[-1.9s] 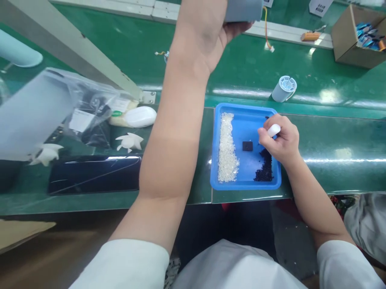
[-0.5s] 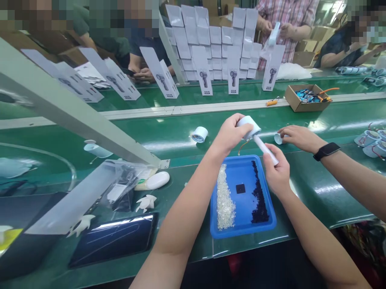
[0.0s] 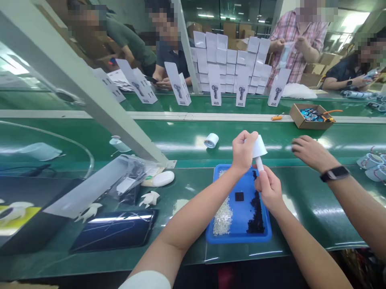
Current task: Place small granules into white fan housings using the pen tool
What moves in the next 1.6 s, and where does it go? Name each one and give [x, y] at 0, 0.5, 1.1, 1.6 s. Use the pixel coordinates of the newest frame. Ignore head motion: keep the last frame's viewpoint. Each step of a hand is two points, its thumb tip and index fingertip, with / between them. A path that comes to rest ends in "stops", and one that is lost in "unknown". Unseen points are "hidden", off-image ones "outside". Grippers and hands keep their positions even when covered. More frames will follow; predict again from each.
white pen tool: [260, 165] [259, 163] [256, 175] [250, 176]
white fan housing: [258, 146] [236, 141] [235, 154] [235, 154]
white fan housing: [211, 140] [211, 140] [222, 141] [223, 129]
left hand: [257, 132]/[248, 145] [244, 144]/[238, 137] [226, 144]/[226, 136] [232, 127]/[221, 124]
right hand: [260, 170]/[250, 169] [256, 165]/[256, 163] [250, 171]/[252, 174] [242, 176]/[247, 180]

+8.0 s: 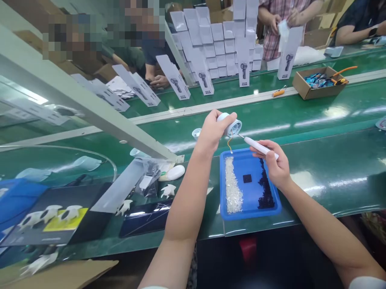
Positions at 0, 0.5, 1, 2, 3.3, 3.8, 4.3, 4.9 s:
white pen tool: [259, 147] [264, 146] [256, 150] [250, 151] hidden hidden hidden hidden
white fan housing: [230, 125] [242, 130] [246, 134] [248, 134] [265, 143] [302, 177] [262, 147] [270, 174]
left hand: [236, 113]/[223, 119] [249, 120]/[234, 124] [239, 113]/[232, 132] [241, 122]/[236, 135] [286, 152]/[269, 152] [311, 187]/[298, 171] [265, 122]/[256, 138] [288, 161]/[264, 183]
right hand: [268, 151]/[258, 143] [267, 150]/[257, 142] [251, 156]/[244, 157] [257, 153]/[248, 153] unknown

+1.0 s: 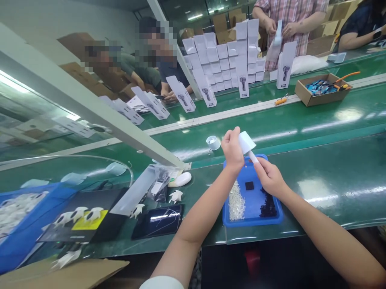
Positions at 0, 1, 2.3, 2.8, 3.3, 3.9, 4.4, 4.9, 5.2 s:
white pen tool: [254, 159] [246, 160] hidden hidden hidden hidden hidden hidden hidden
white fan housing: [246, 143] [248, 143] [257, 153] [285, 186] [252, 158] [254, 183] [270, 152] [266, 151] [282, 160]
left hand: [238, 124]/[233, 142] [241, 132]/[237, 144] [277, 162]/[261, 162] [293, 195]/[282, 180] [251, 137]/[248, 150] [268, 172]/[250, 191] [272, 143]/[261, 146] [268, 144]/[257, 148] [289, 153]/[273, 153]

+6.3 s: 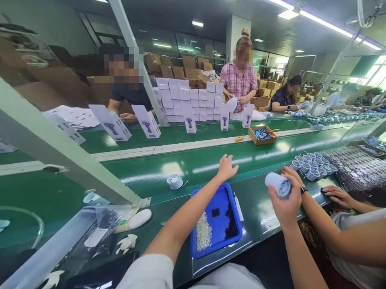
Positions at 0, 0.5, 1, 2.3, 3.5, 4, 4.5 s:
white fan housing: [278, 185] [264, 199] [275, 194] [275, 192] [262, 190] [259, 191] [295, 179]
white fan housing: hidden hidden [214, 168] [199, 175] hidden hidden [175, 211]
left hand: [237, 168]/[234, 158] [227, 169]/[224, 162] [218, 170]/[211, 168] [210, 176]/[199, 171] unknown
right hand: [266, 185]/[280, 177] [261, 200]/[270, 189] [268, 195]/[279, 185] [268, 197]/[276, 186] [257, 196]/[261, 184] [267, 187]/[256, 195] [267, 204]/[269, 197]

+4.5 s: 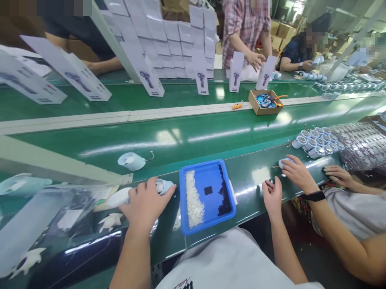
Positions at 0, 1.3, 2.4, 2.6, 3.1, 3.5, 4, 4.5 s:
white pen tool: [233, 193] [238, 186] [230, 166] [215, 166] [202, 165] [203, 171] [224, 162] [223, 162]
white fan housing: [163, 186] [142, 164] [168, 120] [158, 118] [157, 120] [156, 121] [169, 123] [173, 124]
left hand: [173, 181]/[157, 181] [150, 169]/[136, 158] [180, 116]/[176, 115] [173, 115]/[172, 113] [172, 116]/[172, 115] [169, 117]/[170, 116] [182, 119]/[180, 120] [186, 120]/[184, 120]
right hand: [262, 182]/[266, 175] [239, 192]/[238, 186] [231, 172]/[233, 175] [215, 168]/[221, 167] [203, 166]/[206, 164] [203, 170]/[207, 170] [225, 161]/[228, 161] [224, 161]/[227, 160]

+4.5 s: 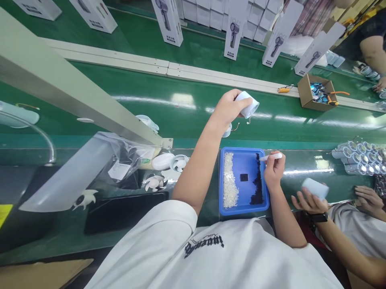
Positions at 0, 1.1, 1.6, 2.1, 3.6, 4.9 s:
white pen tool: [271, 157] [300, 162] [268, 158] [272, 150] [265, 155] [300, 157]
white fan housing: [247, 104] [287, 133] [296, 139] [298, 130] [238, 129] hidden
white fan housing: [227, 130] [227, 130] hidden hidden [253, 103] [268, 123]
left hand: [251, 101]/[248, 100] [285, 124]/[277, 127] [284, 119]/[264, 137] [287, 126]/[273, 123] [257, 105]/[255, 99] [273, 111]/[271, 118]
right hand: [271, 156]/[270, 155] [297, 165]/[301, 162] [269, 164]/[260, 157] [273, 158]/[261, 150] [260, 152]/[261, 157] [298, 164]/[302, 159]

